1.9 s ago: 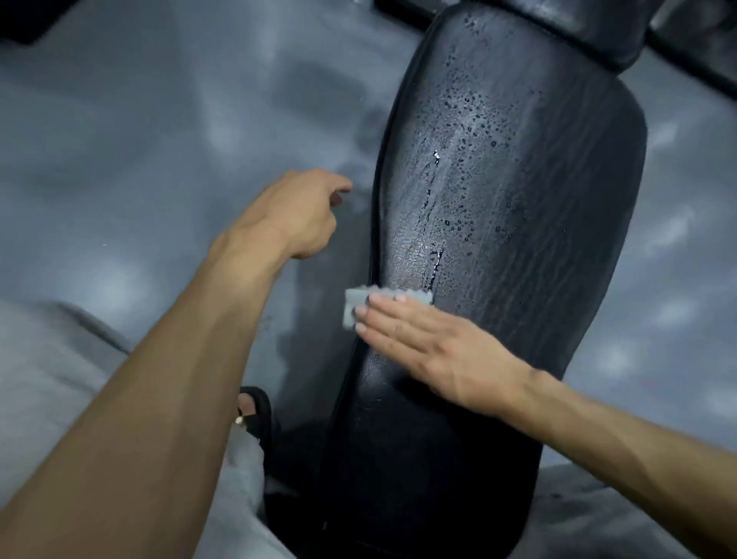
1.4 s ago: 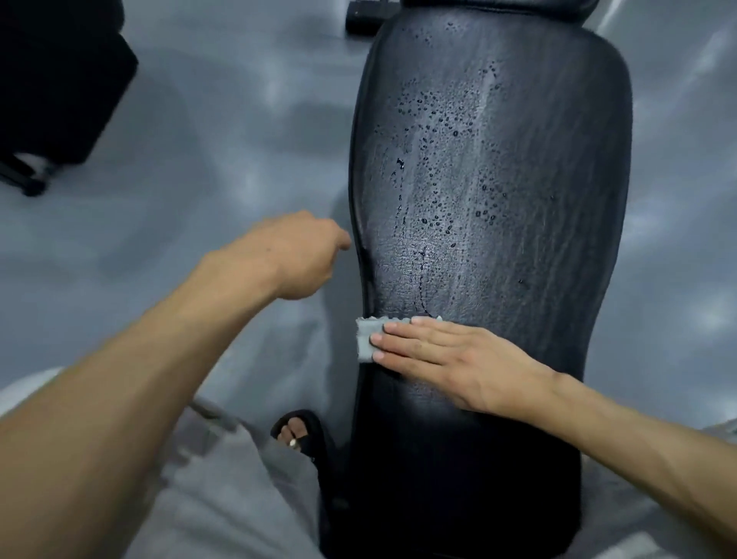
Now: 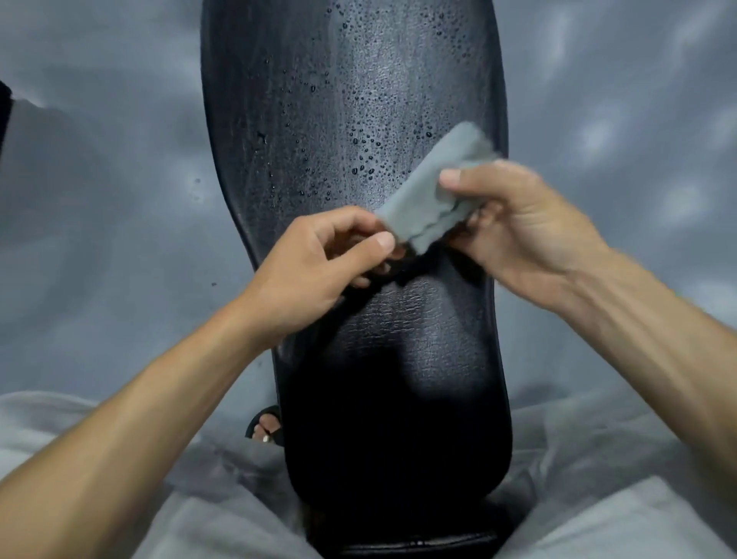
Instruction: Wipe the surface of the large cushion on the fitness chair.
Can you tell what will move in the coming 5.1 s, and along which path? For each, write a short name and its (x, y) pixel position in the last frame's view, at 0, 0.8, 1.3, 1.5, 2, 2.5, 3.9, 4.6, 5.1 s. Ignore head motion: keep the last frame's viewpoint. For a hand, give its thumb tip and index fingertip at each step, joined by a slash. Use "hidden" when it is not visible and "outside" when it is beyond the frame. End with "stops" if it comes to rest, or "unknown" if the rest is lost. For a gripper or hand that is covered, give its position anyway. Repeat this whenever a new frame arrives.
small light gray cloth: (435, 190) (441, 315) (445, 281) (453, 226) (457, 210) (459, 236) (437, 236) (401, 275) (371, 246)
left hand: (384, 239)/(390, 244) (406, 362)/(425, 336) (409, 362)/(429, 329) (412, 360)/(430, 328) (413, 357)/(431, 327) (413, 357)/(431, 327) (411, 357)/(431, 326) (408, 354)/(428, 329) (389, 353)/(426, 334)
right hand: (434, 185)/(434, 176) (455, 334)/(449, 319) (449, 287)/(449, 276) (465, 234)/(462, 223) (459, 221)/(466, 210) (471, 239)/(464, 229) (448, 240)/(436, 233) (411, 271)/(399, 269) (375, 247)/(368, 246)

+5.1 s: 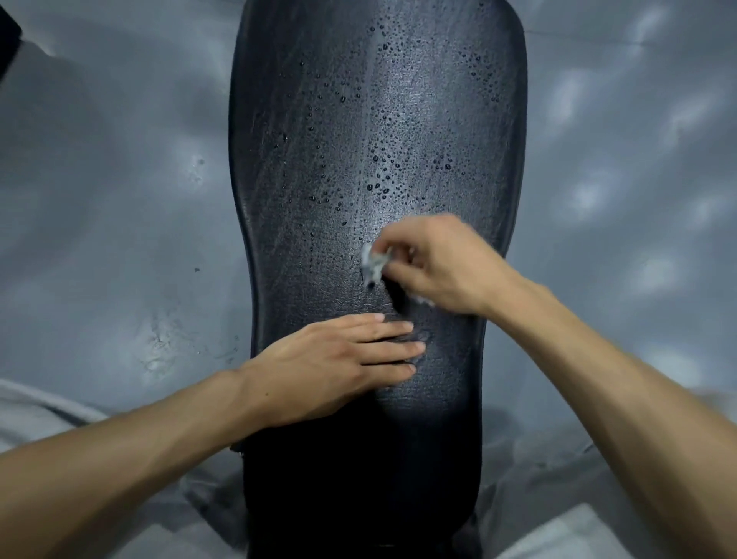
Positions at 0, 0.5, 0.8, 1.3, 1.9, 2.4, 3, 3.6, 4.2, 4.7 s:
small light gray cloth: (375, 265) (384, 225) (347, 252) (345, 224) (282, 285) (281, 260) (316, 234) (272, 272) (329, 218) (304, 271)
left hand: (372, 375)/(413, 362) (369, 378)/(409, 360) (376, 378)/(409, 359) (371, 378)/(405, 357) (370, 376)/(404, 355) (371, 377)/(404, 357) (366, 372)/(400, 351) (352, 364)/(383, 342) (283, 217)/(288, 215) (291, 275)/(303, 264)
right hand: (379, 266)/(372, 264) (392, 227)/(383, 219) (355, 250)/(342, 250) (357, 222)/(342, 215) (287, 275)/(271, 275) (288, 251)/(273, 252) (328, 226)/(313, 225) (286, 269)/(276, 264) (334, 195)/(330, 185) (353, 241)/(371, 261)

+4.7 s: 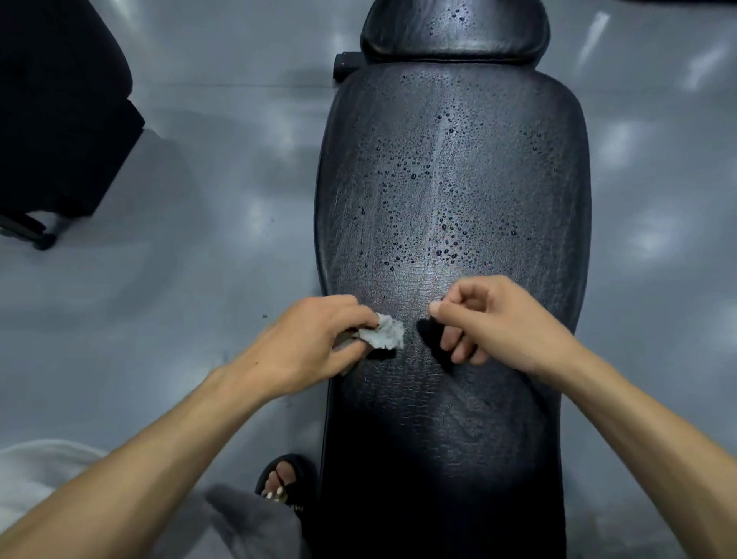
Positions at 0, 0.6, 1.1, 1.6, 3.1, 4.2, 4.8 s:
small light gray cloth: (382, 333) (407, 333) (399, 313) (396, 308) (355, 195) (409, 324) (414, 227)
left hand: (372, 337)/(380, 326) (385, 328)/(398, 319) (377, 305)/(392, 297) (373, 300)/(387, 293) (334, 194)/(343, 186) (385, 322)/(405, 313) (382, 226)/(399, 216)
right hand: (429, 306)/(445, 326) (427, 325)/(448, 333) (428, 322)/(447, 334) (423, 333)/(445, 338) (424, 333)/(443, 343) (421, 340)/(442, 344) (430, 330)/(443, 339)

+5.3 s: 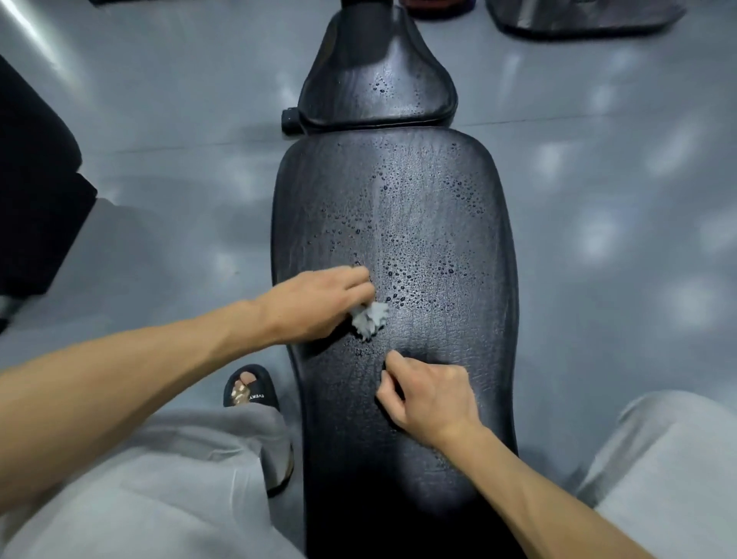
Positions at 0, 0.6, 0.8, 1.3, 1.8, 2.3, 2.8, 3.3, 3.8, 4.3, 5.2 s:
small light gray cloth: (370, 318) (326, 264) (362, 337) (379, 318) (395, 301) (404, 277) (437, 300) (462, 313) (472, 306) (480, 245) (493, 249)
left hand: (344, 305)/(359, 301) (298, 255)/(311, 248) (341, 320)/(360, 316) (366, 307)/(376, 300) (370, 298)/(380, 289) (384, 278)/(387, 270) (425, 297)/(423, 291) (447, 309)/(448, 302) (454, 300)/(459, 295) (473, 243)/(467, 232) (482, 253)/(485, 241)
right hand: (385, 373)/(401, 381) (383, 374)/(399, 382) (382, 375)/(399, 382) (441, 382)/(441, 372) (456, 337)/(444, 332) (465, 401)/(429, 370) (455, 394)/(435, 387) (453, 396)/(434, 383) (443, 372)/(443, 369) (438, 378)/(428, 363) (443, 381)/(431, 363)

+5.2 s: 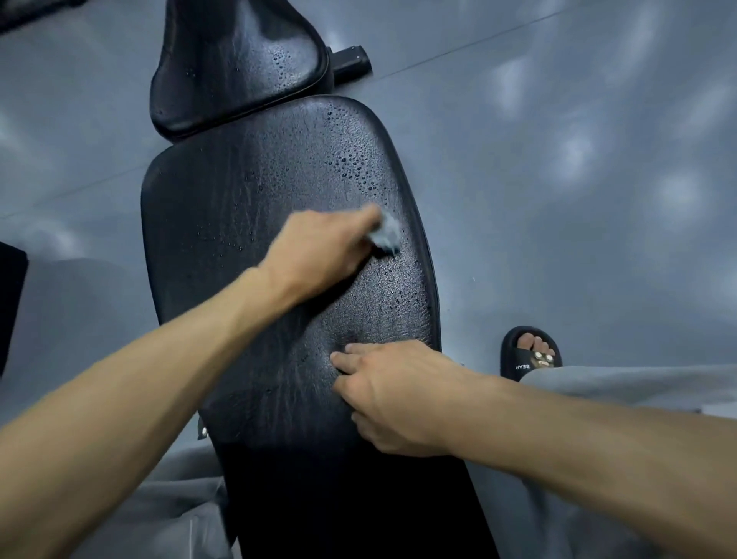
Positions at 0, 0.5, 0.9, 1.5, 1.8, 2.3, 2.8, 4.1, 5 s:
small light gray cloth: (385, 232) (376, 306) (323, 294) (341, 443) (248, 338) (281, 419) (306, 438) (344, 424) (450, 359)
left hand: (375, 240)/(372, 226) (352, 314)/(354, 303) (313, 309)/(305, 296) (305, 443)/(322, 430) (243, 352)/(230, 346) (259, 437)/(256, 429) (285, 449)/(279, 442) (340, 434)/(348, 423) (185, 390)/(194, 374)
right hand: (348, 406)/(341, 383) (347, 420)/(350, 405) (368, 336)/(363, 331) (387, 320)/(383, 316) (362, 321)/(358, 316) (363, 342)/(356, 333) (362, 359)/(357, 347) (347, 429)/(340, 426) (443, 358)/(460, 363)

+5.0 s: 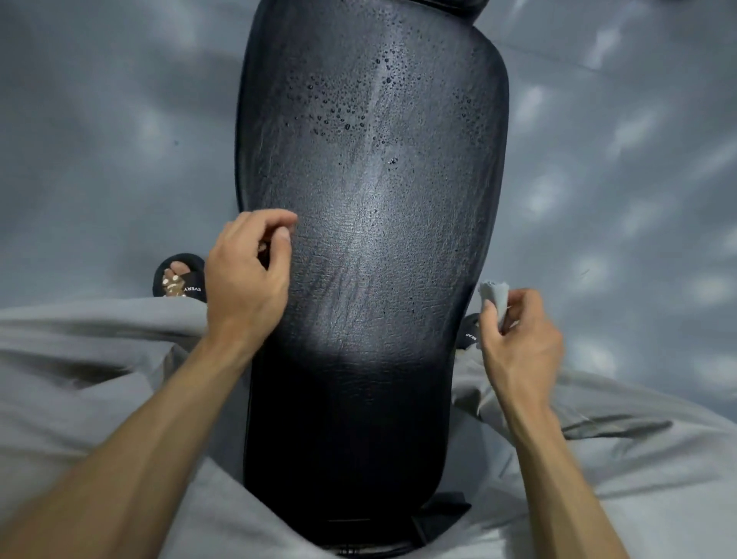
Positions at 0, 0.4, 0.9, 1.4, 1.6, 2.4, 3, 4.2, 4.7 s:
small light gray cloth: (494, 302) (452, 298) (432, 285) (432, 276) (401, 270) (337, 244) (315, 208) (229, 220) (220, 196)
left hand: (280, 229)/(291, 219) (253, 255)/(234, 224) (249, 254)/(233, 225) (247, 253)/(235, 224) (246, 254)/(235, 225) (235, 249)/(240, 228) (228, 243)/(242, 225) (117, 211)/(141, 187) (122, 211)/(143, 186)
right hand: (490, 300)/(500, 308) (445, 292)/(457, 297) (427, 276)/(438, 276) (429, 268)/(439, 267) (401, 260)/(409, 263) (334, 239)/(342, 237) (308, 202)/(318, 199) (229, 238)/(251, 234) (229, 249)/(255, 243)

